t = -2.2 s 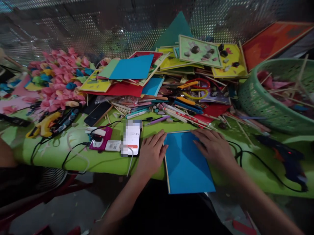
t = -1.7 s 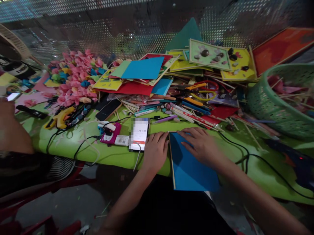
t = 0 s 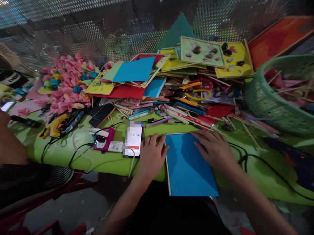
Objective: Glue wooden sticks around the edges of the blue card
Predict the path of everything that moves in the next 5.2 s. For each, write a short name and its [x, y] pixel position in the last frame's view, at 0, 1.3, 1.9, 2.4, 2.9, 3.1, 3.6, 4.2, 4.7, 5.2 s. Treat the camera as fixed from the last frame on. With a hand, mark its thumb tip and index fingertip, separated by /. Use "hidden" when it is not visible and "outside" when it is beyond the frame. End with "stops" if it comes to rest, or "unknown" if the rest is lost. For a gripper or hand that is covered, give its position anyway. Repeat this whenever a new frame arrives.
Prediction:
left hand: [167, 145]/[166, 135] [166, 144]/[166, 133] [166, 144]/[166, 133] [167, 144]/[165, 134] [168, 144]/[165, 133] [167, 143]/[165, 133] [165, 143]/[163, 135] [167, 147]/[169, 138] [161, 169]/[165, 162] [172, 149]/[175, 141]
right hand: [196, 141]/[191, 133] [195, 142]/[190, 132] [197, 141]/[192, 133] [195, 142]/[189, 133] [194, 143]/[189, 132] [193, 143]/[188, 133] [199, 140]/[193, 129] [209, 175]/[204, 156] [194, 163]/[188, 147] [204, 127]/[204, 127]

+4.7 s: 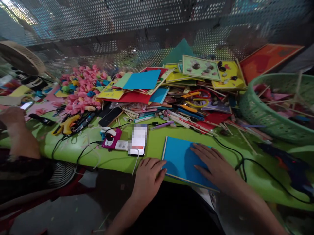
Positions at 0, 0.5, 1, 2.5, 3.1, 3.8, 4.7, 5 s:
thin wooden stick: hidden hidden [190, 123] [184, 141] [184, 140] [190, 140] [190, 139] [196, 138]
left hand: [163, 167]/[167, 161] [174, 149]/[177, 141] [175, 125]/[177, 117] [164, 130]/[165, 132] [167, 137]/[169, 137] [167, 135]/[168, 136] [167, 135]/[167, 136] [181, 135]/[183, 132]
right hand: [195, 164]/[189, 149] [203, 131]/[203, 131] [206, 127]/[206, 128] [202, 143]/[198, 143] [200, 143]/[196, 142] [217, 141]/[214, 142] [216, 140]/[216, 142] [219, 137]/[219, 138]

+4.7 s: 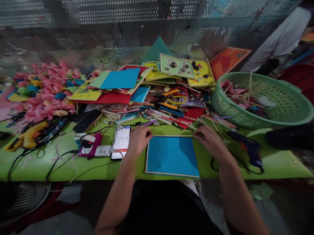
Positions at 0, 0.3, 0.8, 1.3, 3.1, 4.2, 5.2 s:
thin wooden stick: [173, 136] [177, 135] [166, 133] [154, 131] [154, 129] stops
orange-handled cutters: [168, 99] [168, 99] [168, 99] [168, 99] [183, 116] [179, 116] [179, 117]
left hand: [151, 135]/[151, 136] [164, 133]/[166, 130] [186, 126]/[186, 128] [176, 120]/[174, 124] [173, 115]/[173, 119] [167, 116]/[169, 118] [167, 115]/[171, 117]
right hand: [195, 134]/[194, 136] [196, 131]/[196, 132] [190, 123]/[192, 124] [175, 106]/[172, 100] [173, 124]/[166, 115] [172, 122]/[172, 118] [172, 122]/[174, 119]

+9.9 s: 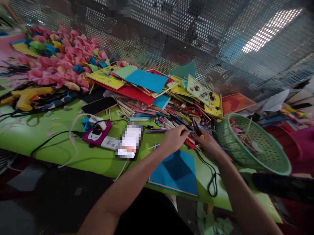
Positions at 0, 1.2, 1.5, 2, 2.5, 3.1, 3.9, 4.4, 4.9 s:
thin wooden stick: [168, 140] [170, 139] [181, 146] [176, 149] [176, 150] [178, 149] [177, 150] [177, 150] [172, 145]

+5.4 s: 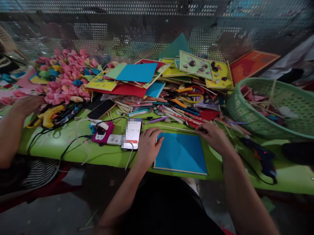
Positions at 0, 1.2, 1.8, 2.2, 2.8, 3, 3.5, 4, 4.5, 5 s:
dark blue hot glue gun: [261, 154] [263, 153] [265, 149] [219, 141] [166, 137] [165, 138] [163, 138] [166, 139] stops
left hand: [162, 137]/[163, 132] [163, 155]/[167, 146] [164, 156]/[168, 148] stops
right hand: [197, 131]/[197, 133] [256, 156]/[272, 153] [261, 157]/[256, 152] [226, 150]/[216, 147] [173, 146]/[176, 148] [173, 146]/[175, 149] [171, 146]/[176, 149] [173, 147]/[180, 152] stops

